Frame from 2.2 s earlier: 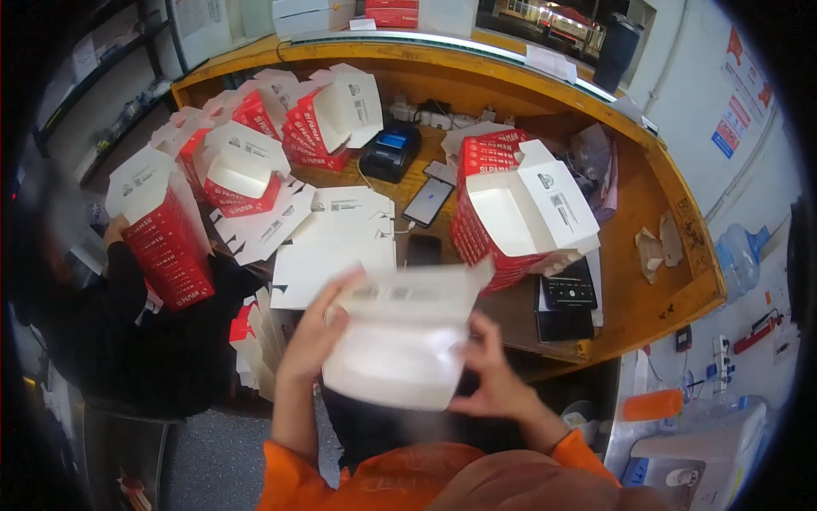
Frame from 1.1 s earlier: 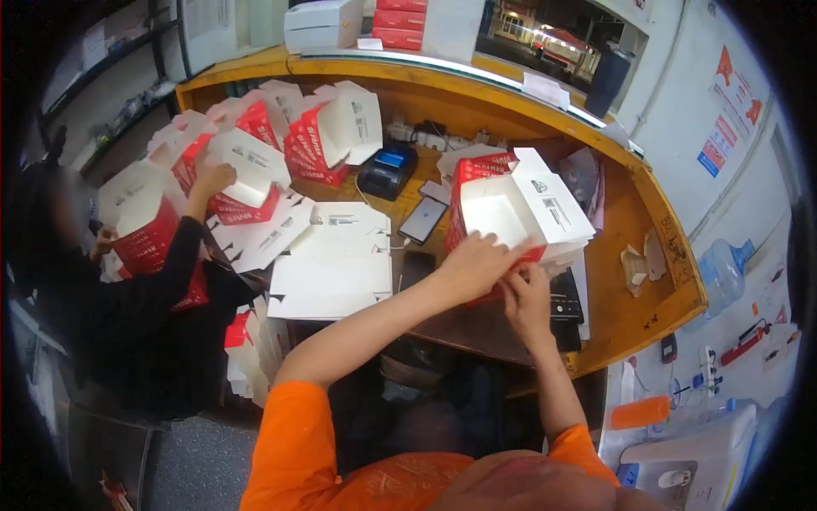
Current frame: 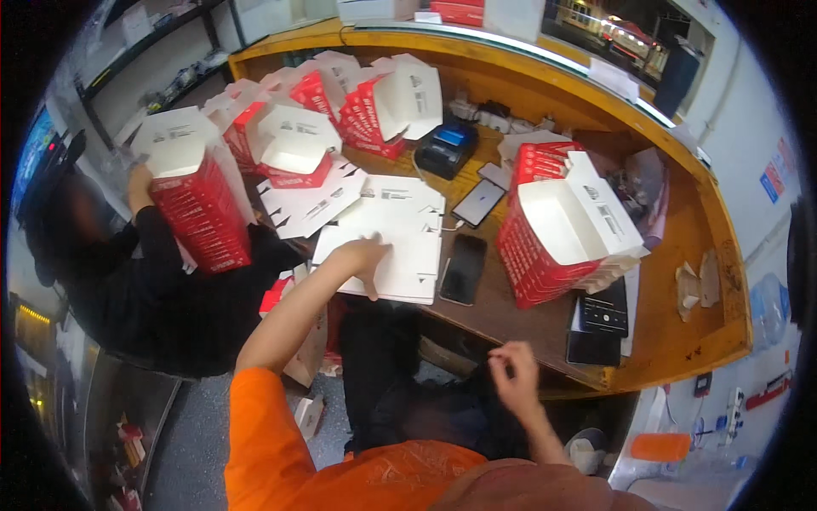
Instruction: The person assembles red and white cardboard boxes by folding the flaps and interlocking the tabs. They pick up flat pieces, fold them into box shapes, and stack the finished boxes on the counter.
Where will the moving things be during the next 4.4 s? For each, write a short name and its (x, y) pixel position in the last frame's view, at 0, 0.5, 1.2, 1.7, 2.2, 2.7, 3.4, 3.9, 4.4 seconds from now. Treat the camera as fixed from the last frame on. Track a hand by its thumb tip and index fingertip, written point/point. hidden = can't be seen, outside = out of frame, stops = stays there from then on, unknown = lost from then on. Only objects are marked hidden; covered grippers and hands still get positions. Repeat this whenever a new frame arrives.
red and white cardboard box: (386, 238) (387, 244) (431, 397) (435, 379) (444, 371) (446, 372) (422, 369) (444, 366) (452, 381)
left hand: (374, 289)/(389, 244) (374, 290)/(392, 261) (475, 421)/(475, 427) (461, 385)/(468, 385) (477, 387)/(485, 384) (424, 413)/(440, 405) (436, 379)/(440, 355) (464, 401)/(455, 363) (452, 415)/(454, 381)
right hand: (496, 360)/(499, 351) (434, 397)/(432, 388) (481, 427)/(486, 404) (494, 410)/(503, 403) (482, 398)/(490, 402) (504, 366)/(496, 365) (463, 382)/(463, 376) (463, 379)/(458, 375) (461, 371)/(455, 373)

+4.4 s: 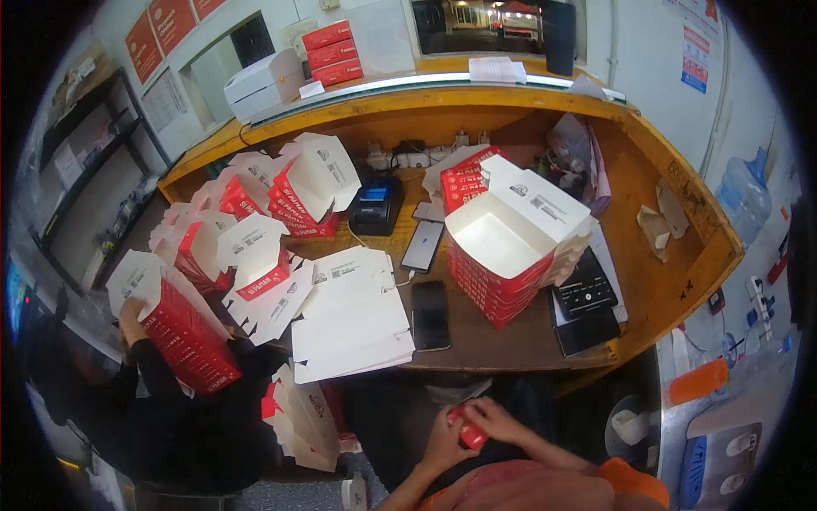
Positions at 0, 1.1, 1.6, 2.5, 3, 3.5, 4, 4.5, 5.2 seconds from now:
red and white cardboard box: (465, 419) (465, 416) (470, 435) (450, 437) (463, 437) (467, 422) (416, 413) (507, 232) (518, 218)
left hand: (480, 448)/(468, 418) (446, 463)/(443, 451) (465, 464)/(457, 470) (459, 441)/(447, 455) (446, 435)/(444, 421) (459, 439)/(442, 416) (395, 399)/(397, 386) (480, 299)/(431, 243) (529, 264)/(518, 252)
right hand: (470, 406)/(467, 409) (501, 412)/(500, 415) (500, 436)/(494, 434) (469, 447)/(461, 438) (508, 433)/(490, 427) (508, 425)/(493, 396) (480, 459)/(460, 406) (539, 257)/(572, 195) (535, 278)/(538, 271)

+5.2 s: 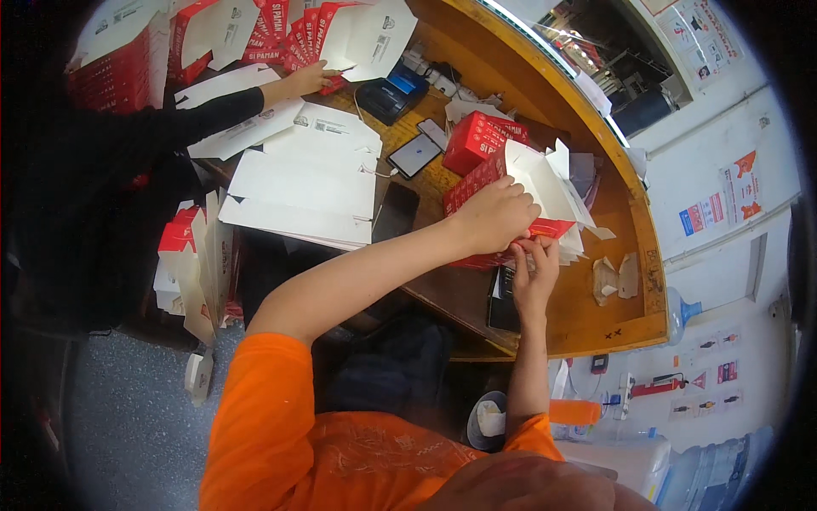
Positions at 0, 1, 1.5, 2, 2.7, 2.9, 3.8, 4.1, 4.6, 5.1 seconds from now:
red and white cardboard box: (306, 176) (305, 175) (324, 158) (352, 315) (334, 344) (328, 337) (323, 312) (323, 314) (342, 305) (341, 320)
left hand: (525, 234)/(524, 219) (314, 253)/(335, 195) (336, 117)/(336, 110) (422, 404)/(412, 387) (377, 345)/(380, 348) (373, 339)/(379, 341) (332, 320)/(323, 322) (335, 317)/(332, 312) (355, 320)/(354, 302) (342, 351)/(349, 324)
right hand: (516, 247)/(523, 243) (466, 306)/(476, 292) (378, 368)/(376, 355) (417, 382)/(409, 373) (398, 365)/(402, 367) (388, 347)/(395, 351) (372, 320)/(371, 314) (352, 325)/(357, 318) (353, 308)/(355, 304) (350, 300)/(346, 305)

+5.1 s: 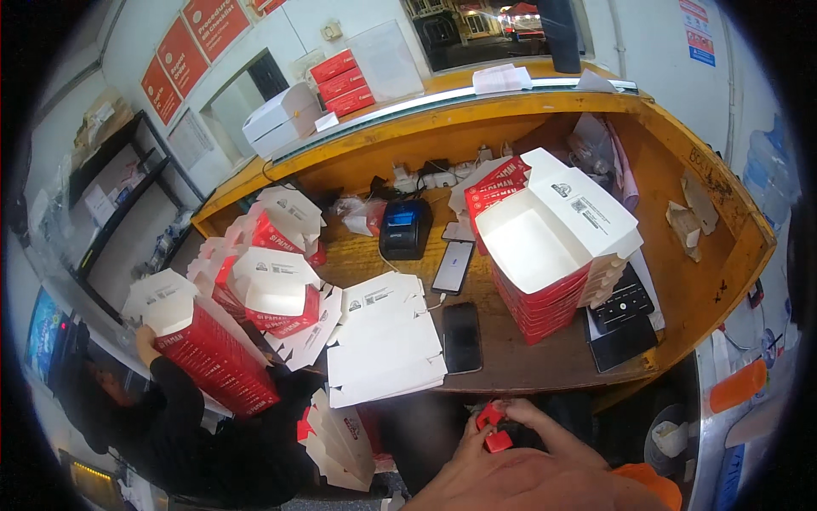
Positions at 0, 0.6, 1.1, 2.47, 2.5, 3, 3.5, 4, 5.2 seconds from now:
red and white cardboard box: (493, 425) (475, 413) (468, 405) (480, 430) (481, 430) (478, 430) (485, 413) (482, 436) (513, 450)
left hand: (498, 452)/(495, 428) (468, 425)/(446, 412) (450, 417)/(438, 404) (475, 429)/(469, 427) (476, 429)/(469, 427) (472, 423)/(465, 417) (460, 408)/(450, 408) (456, 415)/(445, 411) (417, 433)/(466, 442)
right hand: (492, 405)/(493, 410) (497, 405)/(499, 401) (502, 397)/(496, 399) (484, 432)/(481, 423) (484, 431)/(482, 422) (479, 430)/(477, 420) (507, 401)/(500, 392) (494, 419)/(497, 408) (568, 463)/(558, 402)

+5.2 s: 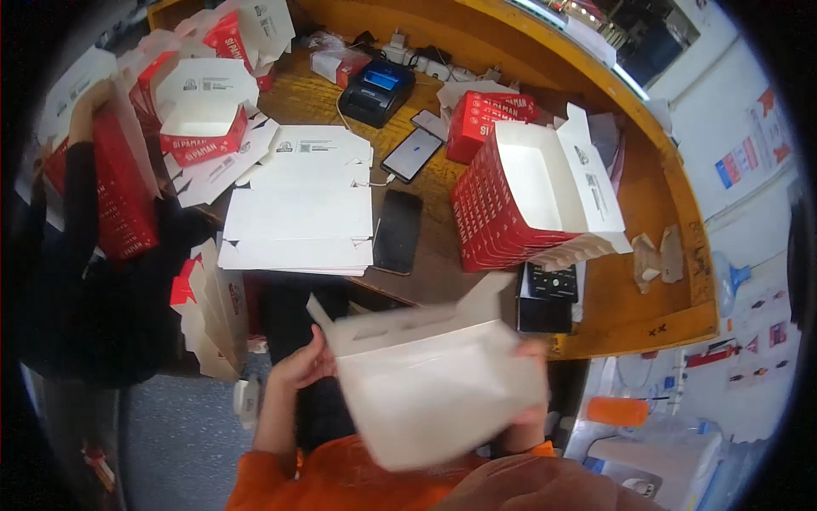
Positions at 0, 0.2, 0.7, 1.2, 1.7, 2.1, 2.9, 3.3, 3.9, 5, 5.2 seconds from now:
red and white cardboard box: (428, 381) (587, 241) (567, 171) (558, 163) (566, 172) (559, 175) (549, 183) (541, 192) (535, 169) stops
red and white cardboard box: (303, 202) (303, 202) (303, 202) (303, 202) (303, 202) (303, 202) (303, 202) (303, 202) (305, 195) (351, 368) (347, 366)
left hand: (314, 326)/(359, 349) (396, 356)/(415, 345) (541, 219)/(538, 183) (533, 215)/(537, 200) (537, 226)/(543, 212) (553, 247)/(583, 219) (518, 136)/(521, 134) (509, 145)/(521, 141) (329, 259)/(341, 204) (408, 362)/(408, 384) (405, 345)/(405, 364)
right hand: (496, 416)/(506, 349) (607, 342)/(648, 285) (535, 205)/(591, 188) (533, 239)/(549, 228) (544, 245)/(545, 237) (556, 257)/(556, 240) (510, 228)/(525, 228) (503, 232)/(517, 238) (498, 210)/(513, 216) (421, 395)/(420, 368) (422, 378)/(416, 361)

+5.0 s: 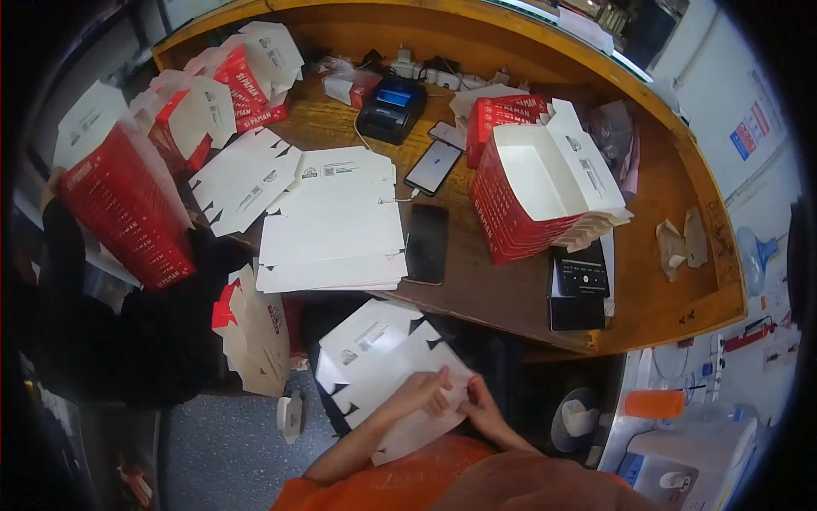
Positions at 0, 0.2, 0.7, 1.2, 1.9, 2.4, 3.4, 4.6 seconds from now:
red and white cardboard box: (389, 379) (385, 379) (390, 371) (397, 360) (403, 362) (382, 353) (427, 370) (424, 375)
left hand: (445, 371)/(447, 392) (442, 354)/(444, 373) (440, 370)/(445, 369) (418, 411)/(441, 380) (416, 365)/(413, 351) (426, 347)/(428, 333) (446, 401)/(457, 370) (445, 395)/(434, 395)
right hand: (460, 401)/(458, 375) (460, 385)/(453, 369) (448, 376)/(453, 377) (471, 337)/(468, 346) (424, 377)/(426, 365) (435, 359)/(435, 355) (465, 347)/(463, 347) (482, 364)/(473, 360)

